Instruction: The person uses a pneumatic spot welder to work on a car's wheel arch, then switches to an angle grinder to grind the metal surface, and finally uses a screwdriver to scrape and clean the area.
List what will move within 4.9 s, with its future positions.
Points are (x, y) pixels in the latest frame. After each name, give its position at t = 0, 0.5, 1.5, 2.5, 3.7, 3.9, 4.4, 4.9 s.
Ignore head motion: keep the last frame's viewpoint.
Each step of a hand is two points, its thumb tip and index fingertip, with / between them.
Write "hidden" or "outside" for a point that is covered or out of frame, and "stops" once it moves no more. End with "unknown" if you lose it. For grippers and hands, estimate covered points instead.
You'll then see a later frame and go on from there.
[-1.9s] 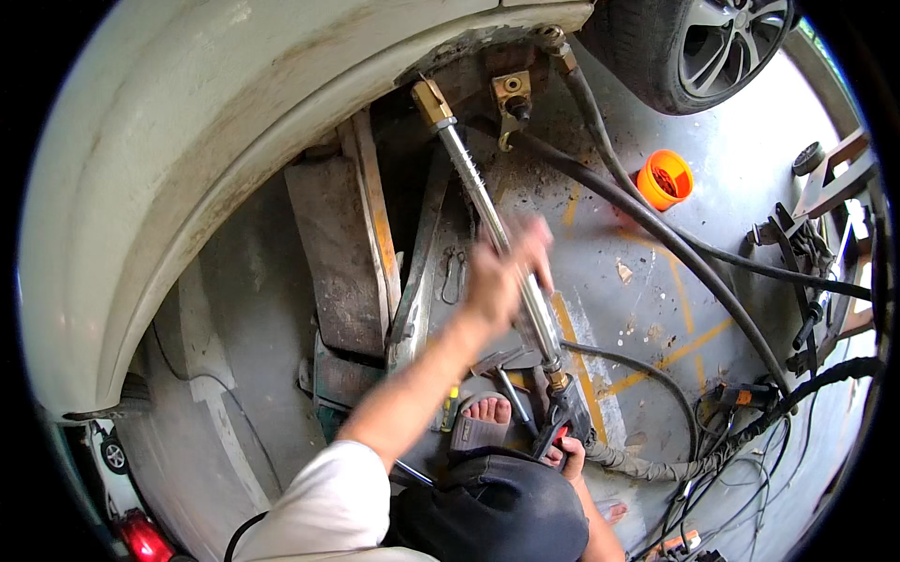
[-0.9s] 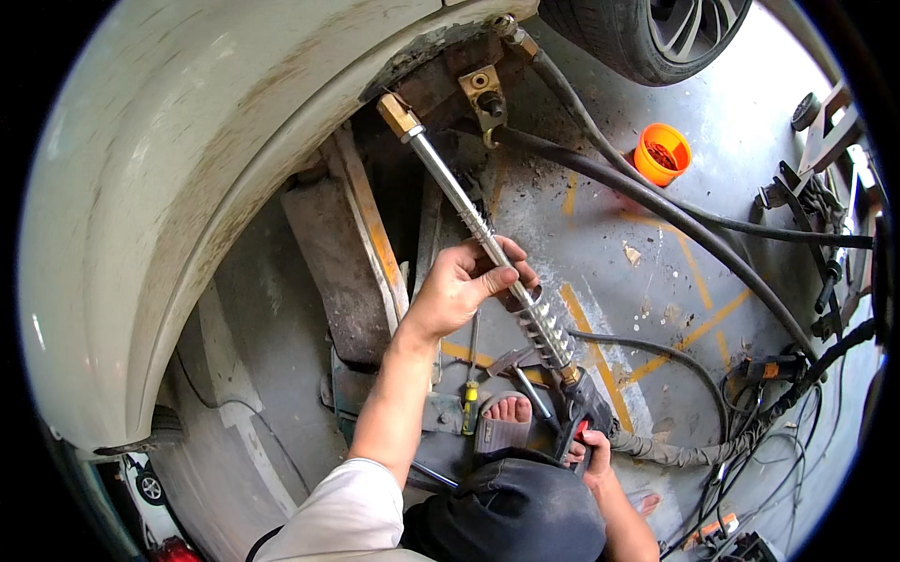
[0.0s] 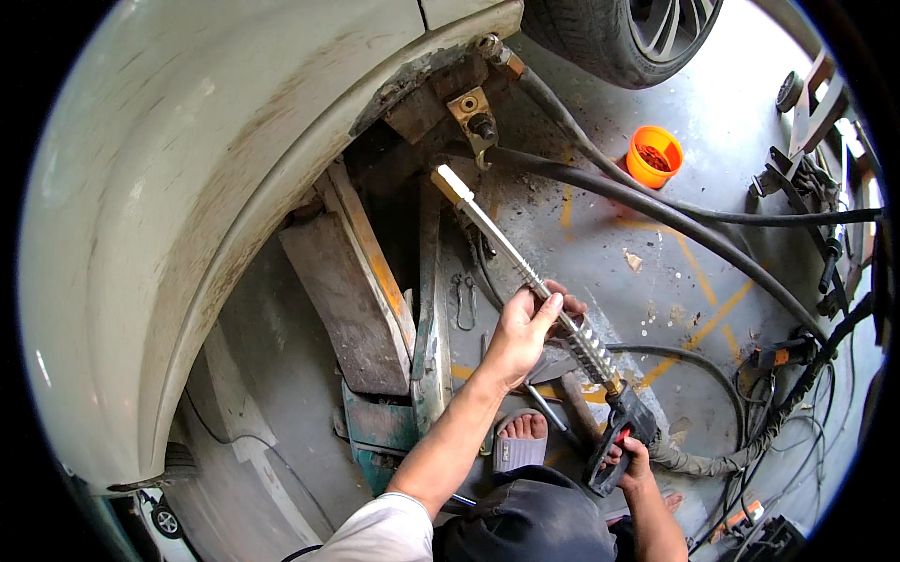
spot welder gun with chrome slide-hammer shaft: (571, 329) (584, 320) (581, 309) (574, 340) (575, 323) (579, 325) stops
left hand: (556, 295)/(561, 294) (554, 235)/(567, 279) (559, 242)/(574, 274) (583, 283)/(582, 286) (563, 241)/(582, 270) (566, 242)/(585, 271) (569, 243)/(592, 273) (570, 241)/(593, 272)
right hand: (627, 440)/(616, 440) (627, 443)/(617, 442) (623, 446)/(610, 447) (613, 443)/(597, 447) (615, 444)/(601, 448) (615, 447)/(600, 449) (620, 460)/(609, 459) (621, 457)/(610, 461)

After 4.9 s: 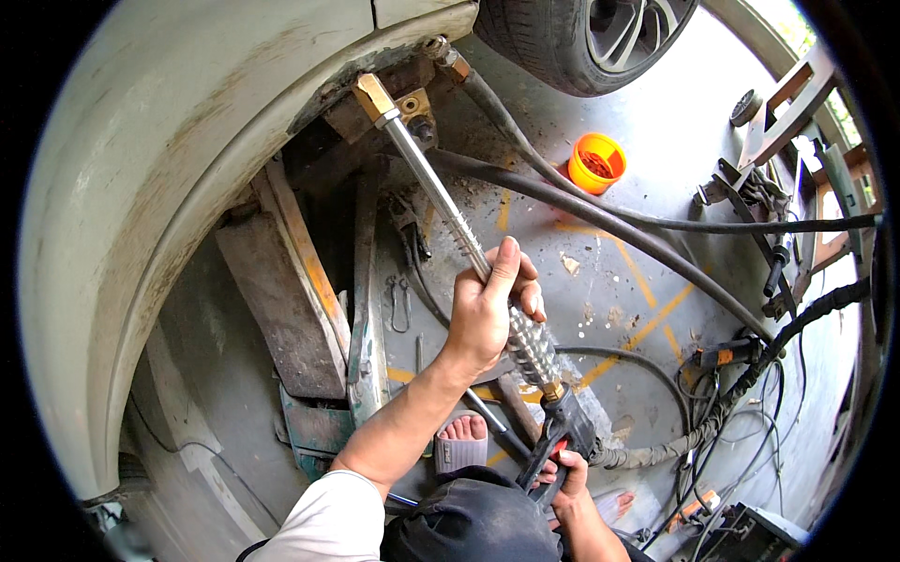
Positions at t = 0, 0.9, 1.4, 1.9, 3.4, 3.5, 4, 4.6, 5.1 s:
spot welder gun with chrome slide-hammer shaft: (520, 329) (530, 323) (532, 320) (534, 323) (527, 302) (525, 300) (516, 311) (502, 287) (502, 305)
left hand: (508, 244)/(531, 275) (515, 234)/(529, 281) (514, 229)/(535, 281) (527, 241)/(534, 263) (528, 259)/(522, 253) (528, 257)/(522, 251) (506, 234)/(516, 249) (497, 178)/(505, 194) (500, 274)/(516, 246)
right hand: (565, 454)/(555, 458) (567, 448)/(554, 453) (574, 445)/(558, 446) (573, 444)/(557, 442) (570, 438)/(562, 432) (572, 438)/(561, 433) (559, 444)/(546, 456) (555, 443)/(541, 442) (558, 442)/(547, 441)

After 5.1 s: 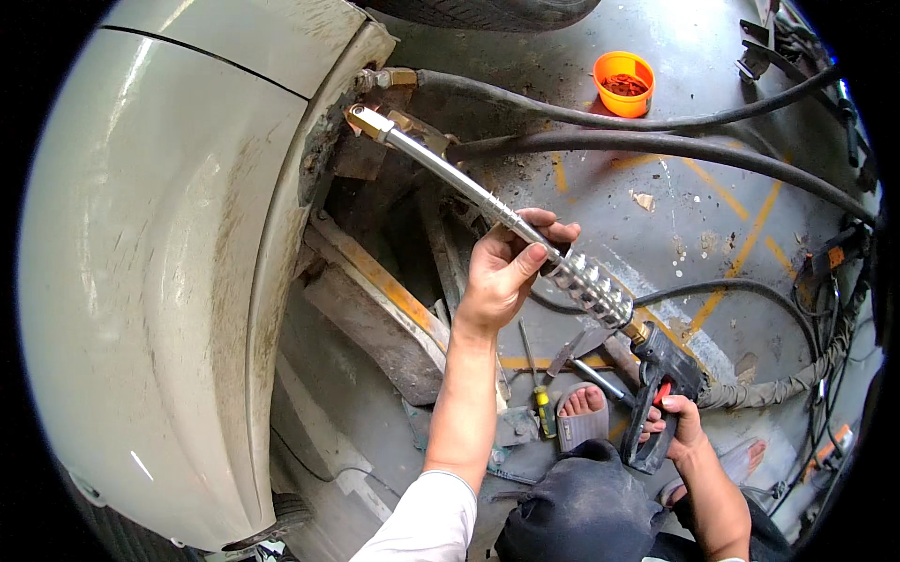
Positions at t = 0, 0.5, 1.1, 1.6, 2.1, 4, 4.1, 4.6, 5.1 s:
spot welder gun with chrome slide-hammer shaft: (567, 273) (574, 275) (575, 273) (579, 277) (577, 287) (603, 198) stops
black and orange angle grinder: (837, 253) (837, 253) (837, 253) (837, 253) (837, 253) (837, 253) (839, 272) (840, 312) (438, 321)
left hand: (540, 247)/(548, 212) (561, 238)/(549, 238) (554, 231)/(542, 232) (552, 228)/(541, 225) (556, 257)/(552, 255) (672, 394)/(674, 376) (669, 423)/(672, 403) (687, 424)/(697, 378) (588, 423)/(509, 323)
right hand: (669, 402)/(659, 403) (668, 406)/(658, 404) (668, 405)/(658, 406) (672, 401)/(660, 415) (666, 401)/(655, 402) (838, 245)/(837, 257) (825, 230)/(825, 243) (799, 336)/(801, 295) (447, 361)/(445, 303)

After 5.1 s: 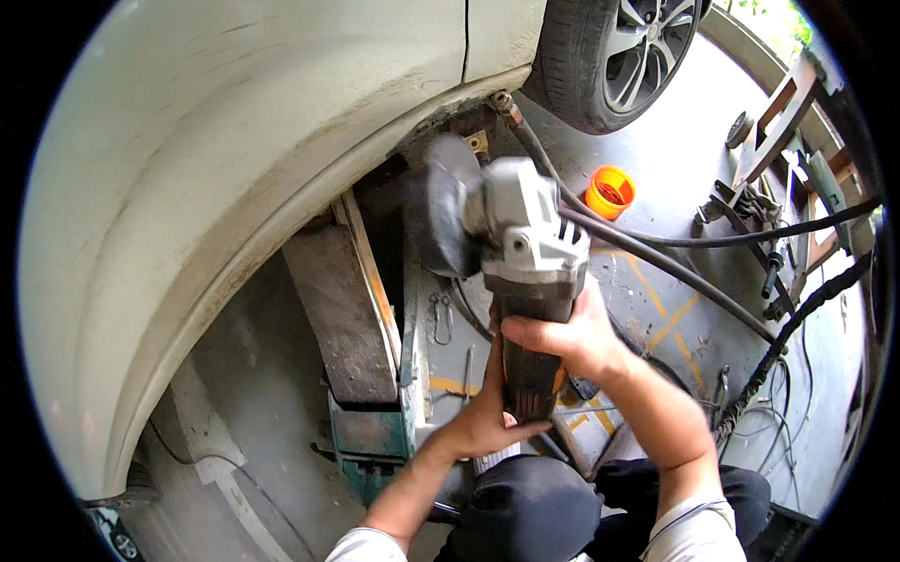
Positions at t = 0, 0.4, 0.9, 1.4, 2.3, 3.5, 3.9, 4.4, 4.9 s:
black and orange angle grinder: (532, 288) (505, 276) (450, 257) (454, 240) (466, 227) (467, 226) (471, 221) (470, 222) (467, 227)
left hand: (543, 427)/(494, 331) (511, 414)/(508, 370) (497, 337)/(429, 303) (508, 327)/(437, 283) (510, 316)/(448, 270) (513, 319)/(448, 274) stops
right hand: (508, 327)/(501, 286) (492, 290)/(488, 278) (442, 279)/(440, 233) (448, 258)/(441, 215) (468, 239)/(453, 214) (473, 236)/(458, 219) (477, 233)/(460, 205) (475, 234)/(465, 213) (474, 243)/(457, 208)

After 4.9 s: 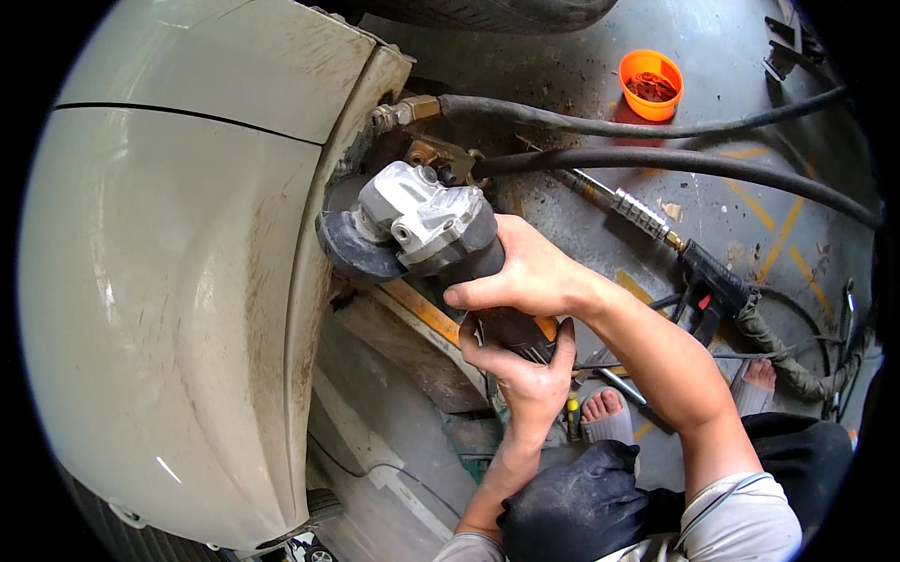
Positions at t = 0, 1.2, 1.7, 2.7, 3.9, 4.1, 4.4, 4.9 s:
black and orange angle grinder: (467, 257) (473, 248) (469, 247) (470, 238) (470, 251) (476, 238) (483, 233) (542, 199)
right hand: (459, 299)/(438, 252) (463, 289)/(451, 259) (462, 289)/(448, 254) (464, 272)/(456, 259) (463, 291)/(448, 261) (468, 276)/(457, 251) (486, 264)/(474, 253) (518, 241)/(520, 214)

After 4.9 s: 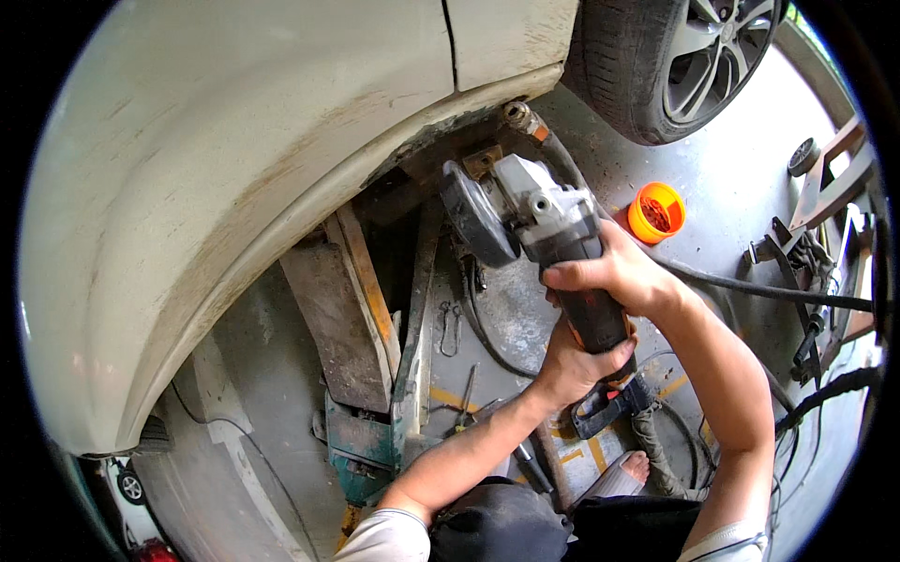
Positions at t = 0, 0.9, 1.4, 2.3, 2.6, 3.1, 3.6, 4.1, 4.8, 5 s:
black and orange angle grinder: (568, 254) (549, 223) (525, 249) (526, 237) (522, 238) (493, 247) (495, 252) (483, 255) stops
left hand: (630, 342)/(625, 323) (610, 318)/(599, 288) (584, 345)/(584, 321) (578, 342)/(580, 314) (578, 344)/(576, 320) (570, 340)/(537, 292) (558, 337)/(513, 292) (559, 344)/(529, 298) (552, 327)/(526, 275) (549, 326)/(526, 277)
right hand: (550, 278)/(545, 255) (537, 244)/(529, 239) (511, 271)/(510, 251) (509, 265)/(503, 226) (511, 268)/(512, 224) (483, 286)/(496, 231) (477, 291)/(472, 242) (480, 295)/(504, 244) (477, 291)/(512, 232) (478, 287)/(514, 231)

